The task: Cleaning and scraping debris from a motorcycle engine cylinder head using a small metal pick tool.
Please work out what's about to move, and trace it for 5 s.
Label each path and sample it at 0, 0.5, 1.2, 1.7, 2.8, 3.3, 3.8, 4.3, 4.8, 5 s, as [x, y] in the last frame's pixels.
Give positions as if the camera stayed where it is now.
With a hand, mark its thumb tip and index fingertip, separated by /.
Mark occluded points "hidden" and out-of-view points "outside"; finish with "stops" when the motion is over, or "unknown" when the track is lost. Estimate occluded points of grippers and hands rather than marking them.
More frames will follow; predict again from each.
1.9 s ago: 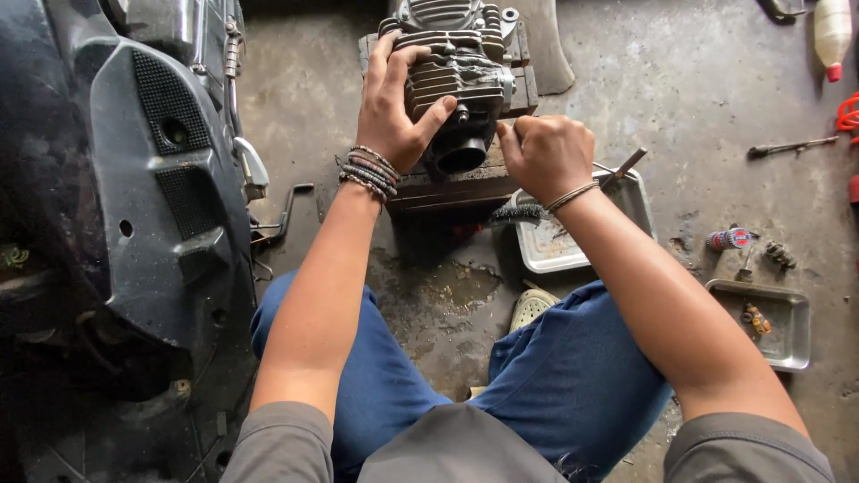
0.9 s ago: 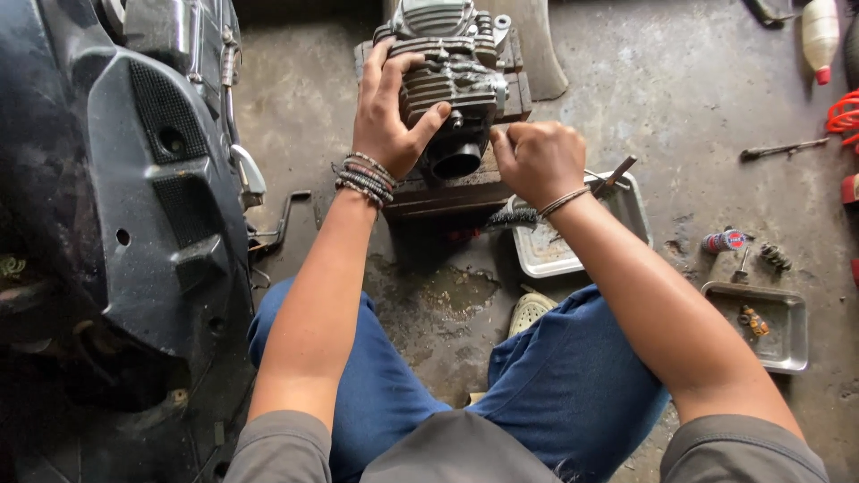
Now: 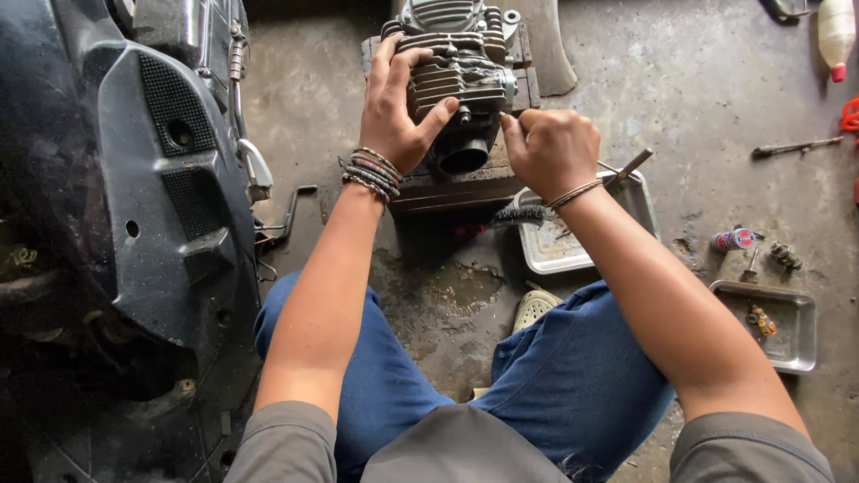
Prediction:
right hand: [513, 117]/[533, 149] [506, 121]/[530, 152] stops

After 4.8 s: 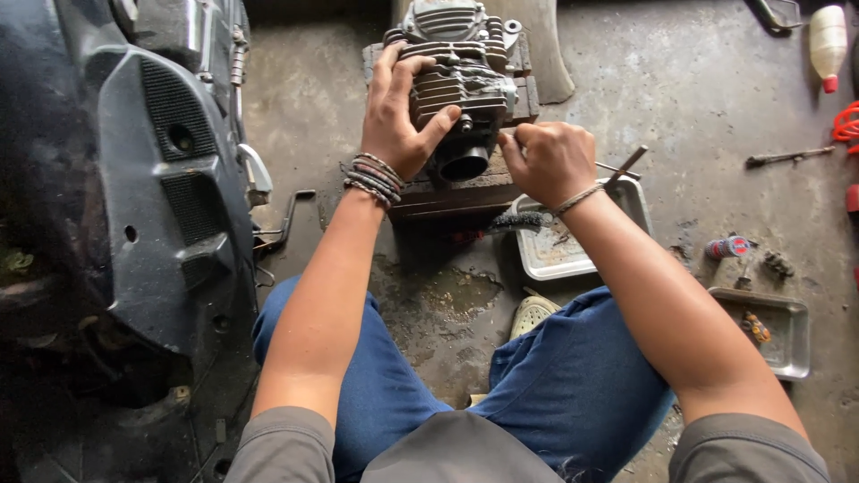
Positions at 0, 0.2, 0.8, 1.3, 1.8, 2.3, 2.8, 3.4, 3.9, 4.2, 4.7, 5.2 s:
metal pick tool with T-handle: [609, 169] [609, 170] [604, 174] [605, 166] [601, 168] [601, 167] [597, 168] [597, 170] [595, 163] [591, 165] [579, 151] [578, 154]
right hand: [508, 135]/[531, 161] [506, 133]/[531, 158] [504, 136]/[524, 158] [502, 135]/[525, 159] [495, 139]/[516, 157] [495, 136]/[521, 157] [493, 140]/[515, 163] [495, 135]/[516, 154] [490, 138]/[515, 158] [487, 140]/[507, 157] [486, 142]/[495, 151] [485, 144]/[493, 152]

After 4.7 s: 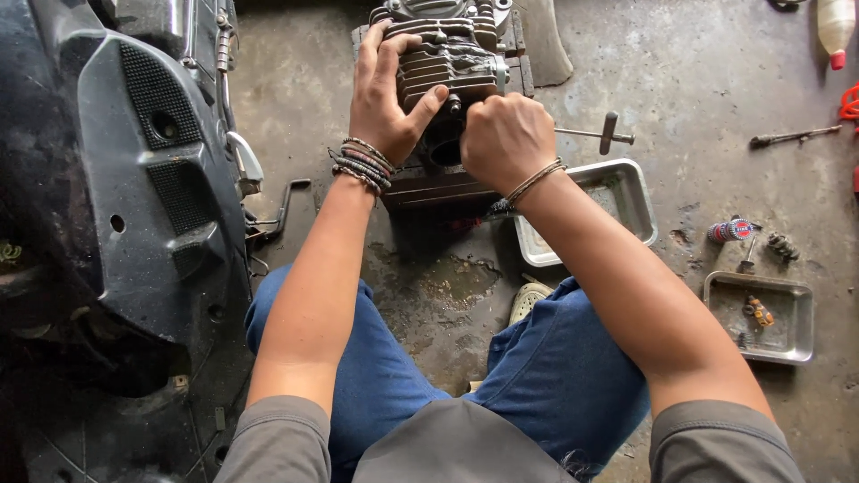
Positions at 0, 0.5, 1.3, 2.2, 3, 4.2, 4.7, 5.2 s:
metal pick tool with T-handle: [580, 133] [579, 136] [622, 143] [615, 141] [614, 132] [600, 173] [495, 104] [498, 103]
left hand: [448, 90]/[419, 41] [451, 91]/[420, 40] [445, 90]/[417, 39] [428, 94]/[417, 33] stops
right hand: [484, 126]/[494, 135] [483, 128]/[492, 136] [517, 104]/[528, 127] [509, 101]/[510, 100] [505, 97]/[518, 110] [507, 105]/[506, 120] [498, 113]/[495, 117] [496, 111]/[493, 123]

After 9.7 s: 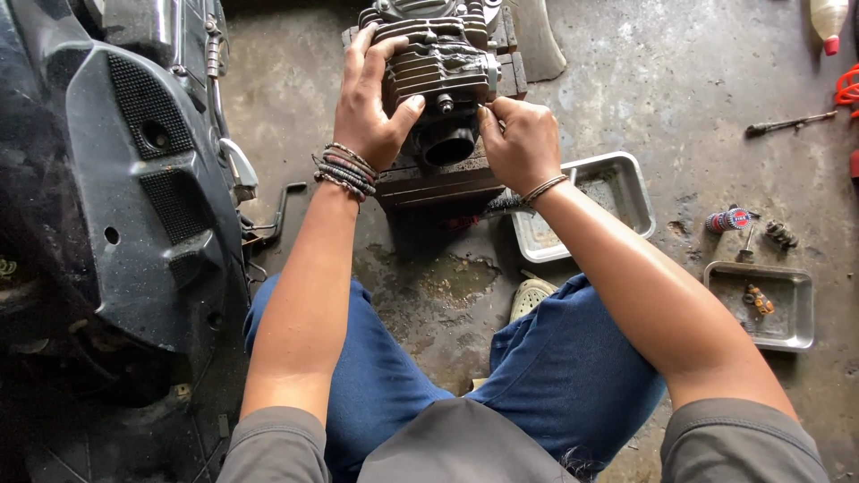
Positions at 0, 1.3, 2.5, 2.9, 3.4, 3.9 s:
metal pick tool with T-handle: [486, 106] [487, 126] [489, 122] [487, 126] [488, 121] [483, 127]
left hand: [417, 104]/[404, 42] [420, 113]/[407, 53] [430, 115]/[415, 57] stops
right hand: [486, 112]/[490, 124] [486, 129]/[492, 140] [490, 130]/[488, 135] [486, 133]/[488, 141] [487, 124]/[494, 140] [485, 134]/[486, 145]

